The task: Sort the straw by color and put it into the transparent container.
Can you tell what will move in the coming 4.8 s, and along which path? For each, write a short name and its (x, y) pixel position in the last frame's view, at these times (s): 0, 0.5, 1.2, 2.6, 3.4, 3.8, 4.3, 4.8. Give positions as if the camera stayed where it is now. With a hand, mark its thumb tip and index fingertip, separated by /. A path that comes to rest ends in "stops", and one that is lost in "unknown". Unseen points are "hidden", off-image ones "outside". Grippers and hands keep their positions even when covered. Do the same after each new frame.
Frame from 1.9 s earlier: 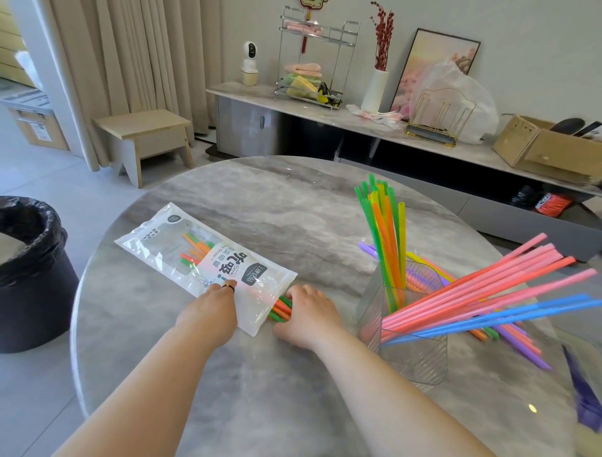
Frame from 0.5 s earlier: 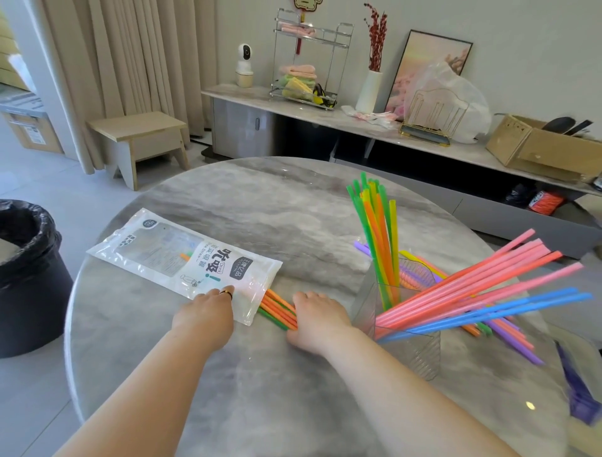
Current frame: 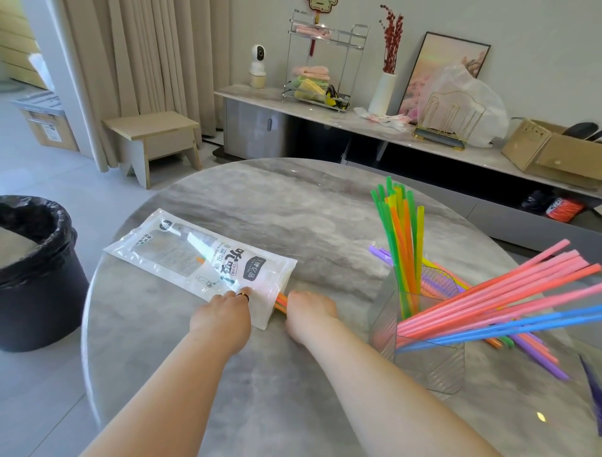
white plastic straw bag: (202, 264) (209, 255) (218, 260) stops
bundle of thin red, orange and green straws: (277, 300) (339, 314) (383, 372) (380, 338) (343, 303) (341, 298) (344, 301) (361, 318)
thin orange straw: hidden hidden hidden (448, 367) (520, 331) outside (439, 263) (481, 268)
left hand: (229, 308)/(244, 283) (226, 311)/(246, 282) (355, 324)/(358, 305) (419, 354)/(412, 363) (362, 318)/(372, 335) (359, 307)/(371, 333) (367, 312)/(376, 337) (389, 336)/(398, 354)
right hand: (297, 314)/(292, 302) (360, 337)/(357, 341) (448, 360)/(432, 360) (405, 314)/(427, 348) (516, 283)/(517, 289) outside/(593, 191) (422, 242)/(421, 225) (364, 282)/(389, 304)

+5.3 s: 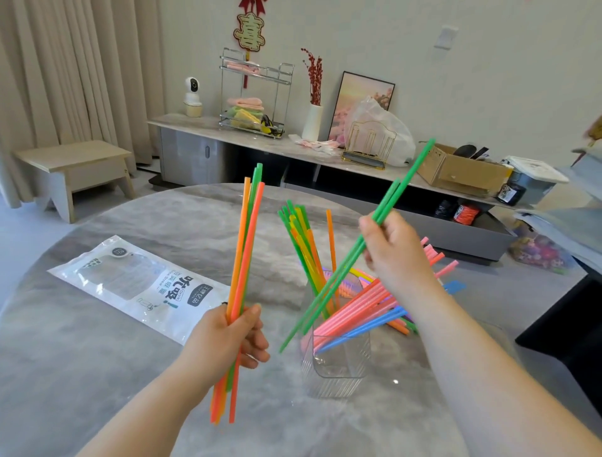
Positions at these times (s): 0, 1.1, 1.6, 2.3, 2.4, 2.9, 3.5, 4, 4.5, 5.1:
bundle of thin red, orange and green straws: (237, 297) (259, 310) (302, 343) (293, 355) (295, 362) (293, 372) (275, 355) (247, 314) (233, 292) (229, 290)
small bunch of thin green straws: (358, 247) (336, 260) (336, 260) (336, 260) (336, 260) (336, 260) (336, 260) hidden hidden hidden
small bunch of thin green straws: hidden hidden (326, 314) (396, 308) (395, 306) (399, 307) (466, 261) (459, 191) (407, 193) (351, 240)
left hand: (259, 304)/(260, 327) (278, 320)/(281, 347) (322, 347)/(316, 387) (300, 361)/(289, 382) (306, 368)/(294, 390) (305, 376)/(293, 393) (282, 359)/(263, 374) (263, 317)/(254, 339) (249, 293)/(244, 318) (246, 289)/(243, 316)
right hand: (358, 213)/(363, 231) (338, 266)/(339, 243) (318, 307)/(326, 321) (380, 275)/(376, 281) (364, 278)/(363, 277) (367, 283)/(374, 303) (441, 239)/(438, 247) (452, 174)/(454, 157) (395, 184)/(383, 168) (332, 226)/(340, 255)

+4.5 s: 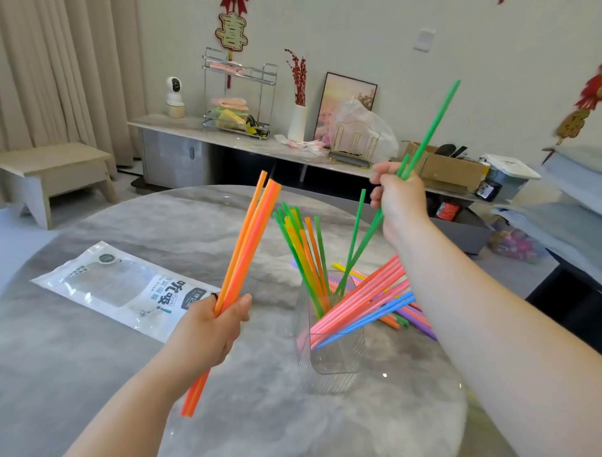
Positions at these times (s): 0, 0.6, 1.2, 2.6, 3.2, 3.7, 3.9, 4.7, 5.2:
bundle of thin red, orange and green straws: (230, 295) (226, 293) (228, 291) (280, 342) (292, 343) (296, 352) (294, 350) (298, 351) (261, 312)
small bunch of thin green straws: (395, 193) (342, 239) (339, 238) (329, 251) stops
small bunch of thin orange straws: hidden hidden hidden hidden hidden (320, 336) (321, 341) (322, 356) (411, 230)
left hand: (246, 295)/(243, 320) (243, 292)/(241, 318) (243, 292)/(241, 318) (292, 335)/(272, 354) (292, 335)/(289, 363) (293, 336)/(310, 363) (297, 341)/(309, 364) (302, 344)/(302, 375) (263, 306)/(272, 330)
right hand: (383, 184)/(372, 170) (324, 226)/(332, 254) (322, 233)/(335, 256) (319, 287)/(329, 313) (320, 293)/(329, 308) (327, 295)/(330, 311) (329, 299)/(333, 309) (328, 294)/(334, 325) (412, 189)/(409, 218)

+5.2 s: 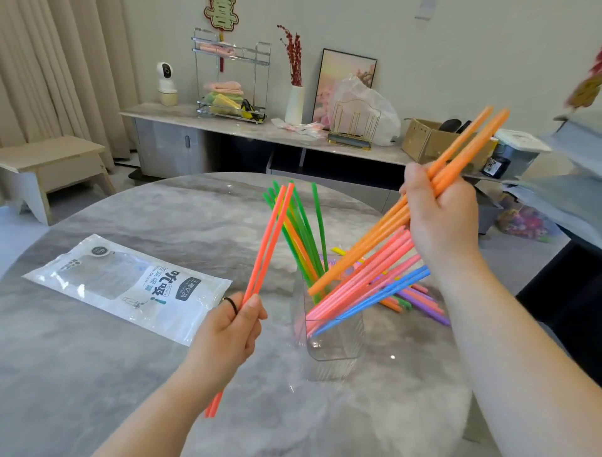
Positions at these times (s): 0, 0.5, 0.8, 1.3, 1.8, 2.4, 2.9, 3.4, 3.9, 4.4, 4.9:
bundle of thin red, orange and green straws: (250, 300) (233, 291) (238, 290) (264, 308) (310, 334) (441, 259) (363, 279) hidden hidden hidden hidden
transparent ribbed container: (328, 320) (328, 320) (328, 320) (328, 320) (328, 320) (328, 320) (328, 320) (328, 320) (328, 320) (321, 320) (290, 285)
small bunch of thin orange straws: (406, 205) (342, 207) (324, 241) (313, 236) (313, 236) (313, 236) (313, 236) hidden hidden hidden hidden
left hand: (253, 293)/(261, 317) (236, 280)/(243, 308) (243, 281)/(251, 309) (266, 305)/(269, 331) (302, 341)/(310, 360) (283, 331)/(291, 327) (285, 303)/(277, 292) (345, 240)/(286, 228) (311, 231)/(296, 238) (306, 324)/(298, 309) (277, 299)/(285, 293)
right hand: (408, 161)/(404, 192) (329, 171)/(335, 195) (311, 233)/(316, 249) (296, 271)/(312, 250) (311, 291)/(317, 318) (451, 229)/(441, 260) (360, 263)/(366, 282) (375, 283)/(385, 304) (352, 273)/(360, 292) (347, 337)/(340, 341) (314, 305)/(315, 290)

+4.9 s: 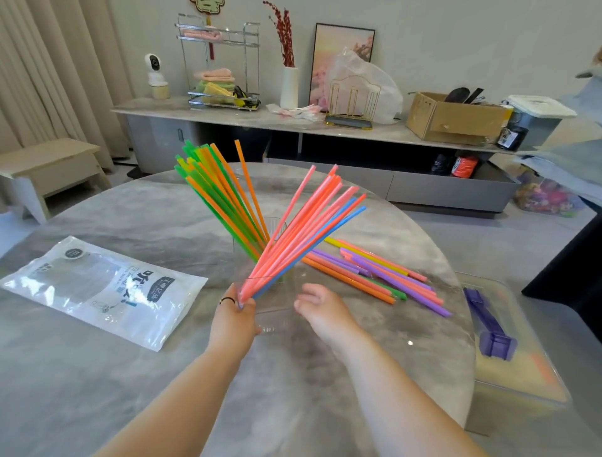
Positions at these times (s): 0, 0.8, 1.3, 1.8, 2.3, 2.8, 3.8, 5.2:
bunch of thick multicolored straws: (365, 273) (363, 266) (358, 260) (386, 275) (416, 272) (424, 282) (305, 269) (244, 280)
thick yellow straw: (362, 254) (352, 247) (350, 248) (371, 246) (406, 237) (411, 248) (305, 193) (258, 257)
left hand: (249, 297)/(257, 290) (286, 253)/(296, 252) (285, 255)/(296, 254) (293, 286)/(306, 286) (344, 310)/(351, 318) (390, 257)/(395, 267) (301, 244)/(308, 231) (270, 281)/(257, 287)
right hand: (292, 301)/(297, 284) (347, 289)/(363, 244) (354, 272)/(357, 261) (381, 288)/(380, 279) (404, 286)/(409, 275) (408, 304)/(407, 284) (267, 283)/(268, 263) (262, 300)/(255, 296)

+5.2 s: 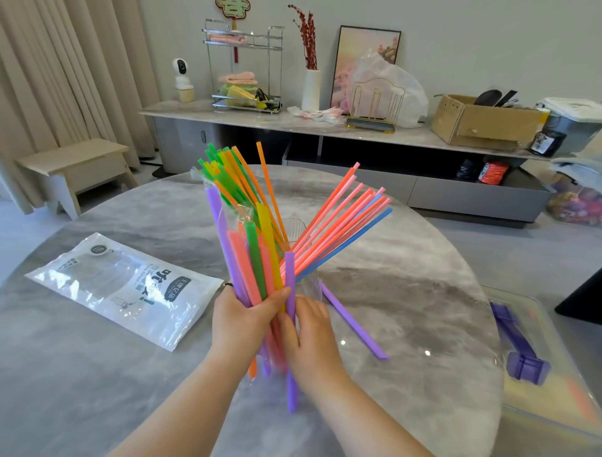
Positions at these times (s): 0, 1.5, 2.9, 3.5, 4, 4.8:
bunch of thick multicolored straws: (259, 287) (206, 303) (210, 314) (213, 318) (210, 316) (219, 319)
pair of thick purple straws: (350, 318) (362, 314) (275, 241) (231, 236) stops
thick yellow straw: (274, 264) (229, 298) (236, 307) (247, 301) (278, 195) (261, 220)
left hand: (285, 288)/(271, 294) (240, 296)/(223, 303) (237, 302)/(231, 297) (242, 305)/(242, 295) (238, 305)/(237, 298) (246, 313)/(251, 297)
right hand: (276, 308)/(270, 302) (352, 305)/(350, 305) (285, 223)/(304, 255) (244, 251)/(248, 261) (271, 174)/(272, 180) (237, 234)/(243, 240)

